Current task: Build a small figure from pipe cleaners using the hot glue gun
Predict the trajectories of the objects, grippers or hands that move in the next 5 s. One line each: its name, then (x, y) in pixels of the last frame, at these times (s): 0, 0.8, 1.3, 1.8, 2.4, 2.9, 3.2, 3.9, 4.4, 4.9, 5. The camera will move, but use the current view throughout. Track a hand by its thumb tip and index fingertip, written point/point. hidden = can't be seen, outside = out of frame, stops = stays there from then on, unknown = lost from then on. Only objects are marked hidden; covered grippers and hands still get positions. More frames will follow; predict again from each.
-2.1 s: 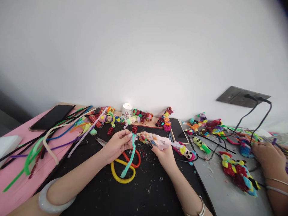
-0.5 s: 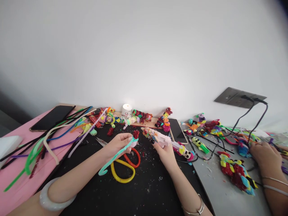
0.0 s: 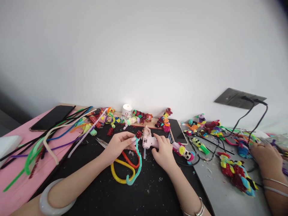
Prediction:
teal, pink and dark red pipe cleaner figure: (137, 140) (138, 142) (139, 146) (140, 151) (141, 157) (141, 155) (140, 149) (139, 148) stops
left hand: (137, 138)/(135, 137) (138, 140)/(136, 139) (140, 144)/(137, 146) (139, 150)/(138, 154) (140, 155)/(141, 160) (140, 152)/(141, 152) (138, 147)/(140, 147) (138, 145)/(140, 146) (138, 145)/(137, 147) (142, 152)/(141, 146) (143, 153)/(141, 146)
right hand: (156, 147)/(154, 134) (148, 147)/(146, 151) (150, 144)/(149, 150) (149, 145)/(148, 150) (145, 148)/(144, 153) (145, 147)/(144, 151) (146, 147)/(145, 150) (145, 150)/(146, 150) stops

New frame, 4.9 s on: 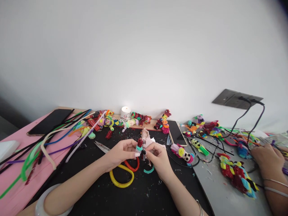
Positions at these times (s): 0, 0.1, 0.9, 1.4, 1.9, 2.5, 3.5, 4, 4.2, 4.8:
pale pink hot glue gun: (146, 139) (146, 139) (146, 139) (146, 139) (146, 139) (146, 139) (148, 141) (152, 144) stops
teal, pink and dark red pipe cleaner figure: (139, 148) (139, 149) (140, 147) (139, 148) (139, 148) (139, 147) (131, 139) stops
left hand: (140, 154)/(139, 148) (141, 156)/(140, 149) (141, 151)/(139, 149) (141, 153)/(136, 150) (139, 147)/(135, 149) (138, 148)/(136, 149) (131, 138)/(126, 138) stops
right hand: (143, 151)/(146, 153) (142, 152)/(146, 154) (144, 150)/(146, 155) (145, 150)/(147, 154) (144, 151)/(147, 155) (144, 154)/(145, 162) (153, 148)/(152, 139) (148, 150)/(147, 144) (148, 150)/(147, 147) (148, 149)/(146, 142)

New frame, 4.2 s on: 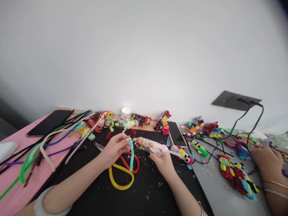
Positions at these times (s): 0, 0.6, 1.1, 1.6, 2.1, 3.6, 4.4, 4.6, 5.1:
pale pink hot glue gun: (152, 146) (152, 146) (153, 145) (153, 145) (153, 145) (145, 140) stops
teal, pink and dark red pipe cleaner figure: (131, 139) (132, 139) (132, 140) (131, 141) (131, 142) (137, 147) (138, 154) (137, 155) (138, 158)
left hand: (131, 139)/(127, 140) (131, 139)/(127, 140) (131, 139)/(127, 141) (131, 139)/(127, 141) (131, 140)/(127, 142) (137, 145)/(133, 145) (137, 152)/(132, 155) (137, 153)/(132, 156) (137, 155)/(133, 159)
right hand: (148, 152)/(147, 148) (148, 151)/(146, 144) (149, 150)/(146, 141) (149, 150)/(146, 140) (149, 150)/(147, 141) (146, 151)/(146, 154) (144, 152)/(146, 156) (143, 153)/(146, 157) (142, 155)/(145, 159)

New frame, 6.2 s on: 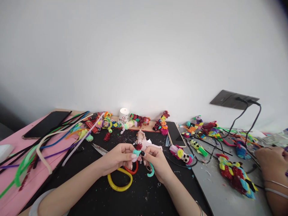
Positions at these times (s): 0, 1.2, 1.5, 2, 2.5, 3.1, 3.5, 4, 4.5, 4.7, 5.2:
pale pink hot glue gun: (143, 140) (143, 140) (143, 140) (143, 140) (143, 140) (143, 140) (143, 142) (156, 141) (151, 146) stops
teal, pink and dark red pipe cleaner figure: (137, 152) (137, 150) (138, 150) (138, 151) (137, 150) (133, 145) (132, 144) (131, 142) stops
left hand: (138, 156)/(135, 156) (138, 151)/(137, 152) (138, 152)/(138, 151) (139, 152)/(139, 150) (138, 152)/(137, 150) (135, 146)/(132, 143) (132, 142)/(127, 143) (130, 140)/(126, 143) stops
right hand: (142, 152)/(145, 158) (142, 151)/(145, 157) (142, 151)/(142, 152) (142, 150)/(144, 152) (141, 152)/(143, 154) (148, 153)/(145, 152) (152, 153)/(149, 141) (151, 146)/(150, 141) (146, 151)/(144, 143) stops

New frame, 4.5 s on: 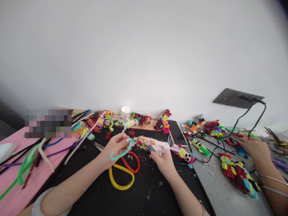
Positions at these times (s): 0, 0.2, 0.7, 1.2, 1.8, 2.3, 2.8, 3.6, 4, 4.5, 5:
pale pink hot glue gun: (153, 145) (153, 145) (153, 144) (153, 144) (153, 143) (152, 140) (144, 140) stops
teal, pink and dark red pipe cleaner figure: (131, 140) (132, 140) (132, 140) (132, 140) (131, 141) (132, 140) (136, 145) (138, 150) (138, 155) (138, 155) (139, 149)
left hand: (132, 139)/(126, 141) (132, 139)/(126, 141) (131, 138)/(127, 142) (132, 138)/(126, 143) (131, 139)/(126, 144) (133, 139)/(128, 142) (135, 145)/(132, 143) (138, 148)/(134, 151) (139, 153)/(135, 156) (138, 153)/(137, 155) (138, 147)/(136, 151)
right hand: (148, 150)/(146, 142) (147, 150)/(146, 142) (148, 150)/(146, 140) (148, 149)/(147, 139) (149, 148)/(147, 140) (152, 146)/(149, 141) (148, 154)/(146, 150) (146, 151)/(146, 155) (145, 153)/(146, 156) (144, 154)/(147, 157) (146, 150)/(150, 157)

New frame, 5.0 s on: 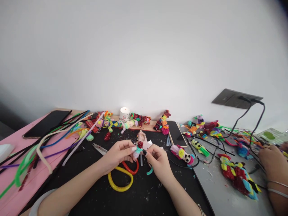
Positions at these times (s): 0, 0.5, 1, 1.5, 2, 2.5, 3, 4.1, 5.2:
pale pink hot glue gun: (143, 140) (143, 140) (143, 140) (143, 140) (143, 140) (143, 140) (143, 143) (151, 148) (151, 147)
teal, pink and dark red pipe cleaner figure: (138, 150) (137, 150) (137, 149) (137, 151) (137, 150) (137, 148) (132, 142) (129, 140) (129, 140)
left hand: (137, 147)/(134, 152) (140, 154)/(135, 152) (139, 152)/(138, 153) (140, 153)/(139, 153) (138, 151)/(139, 152) (136, 149)/(137, 148) (132, 140)/(130, 142) (130, 138)/(128, 142) (130, 139)/(127, 143)
right hand: (145, 150)/(148, 158) (143, 153)/(147, 159) (143, 152)/(145, 157) (143, 152)/(145, 157) (143, 153)/(145, 158) (143, 157)/(141, 162) (152, 153)/(149, 141) (146, 155)/(149, 154) (146, 151)/(145, 141)

